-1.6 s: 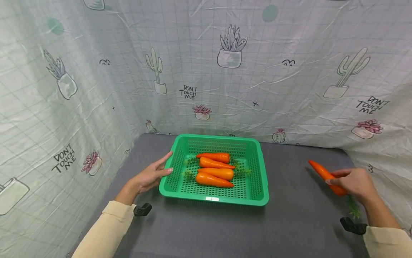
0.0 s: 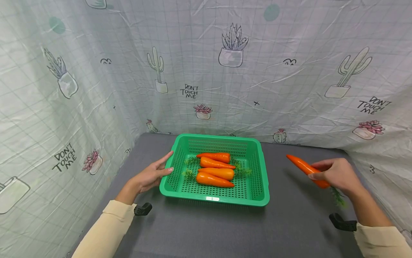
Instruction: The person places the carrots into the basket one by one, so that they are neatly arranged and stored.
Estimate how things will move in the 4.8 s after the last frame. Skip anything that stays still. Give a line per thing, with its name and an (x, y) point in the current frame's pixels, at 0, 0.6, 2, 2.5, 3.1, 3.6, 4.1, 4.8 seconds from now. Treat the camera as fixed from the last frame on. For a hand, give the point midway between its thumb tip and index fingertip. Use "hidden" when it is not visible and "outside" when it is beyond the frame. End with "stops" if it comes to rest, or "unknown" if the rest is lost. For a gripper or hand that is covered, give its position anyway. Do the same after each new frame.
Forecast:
orange toy carrot with green leaves: (309, 171) (301, 171) (263, 171) (250, 171) (235, 174) (224, 180) (218, 183) (215, 186)
right hand: (309, 173) (301, 172) (263, 172) (251, 173) (237, 177) (225, 182) (219, 185) (217, 188)

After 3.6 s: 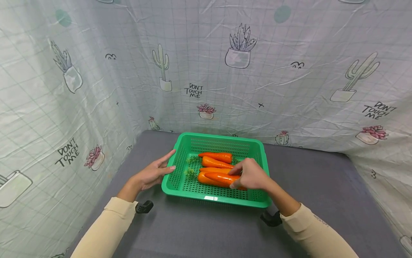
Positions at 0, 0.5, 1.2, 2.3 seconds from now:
orange toy carrot with green leaves: (227, 181) (220, 184) (217, 186) (214, 190)
right hand: (228, 182) (222, 185) (219, 188) (215, 194)

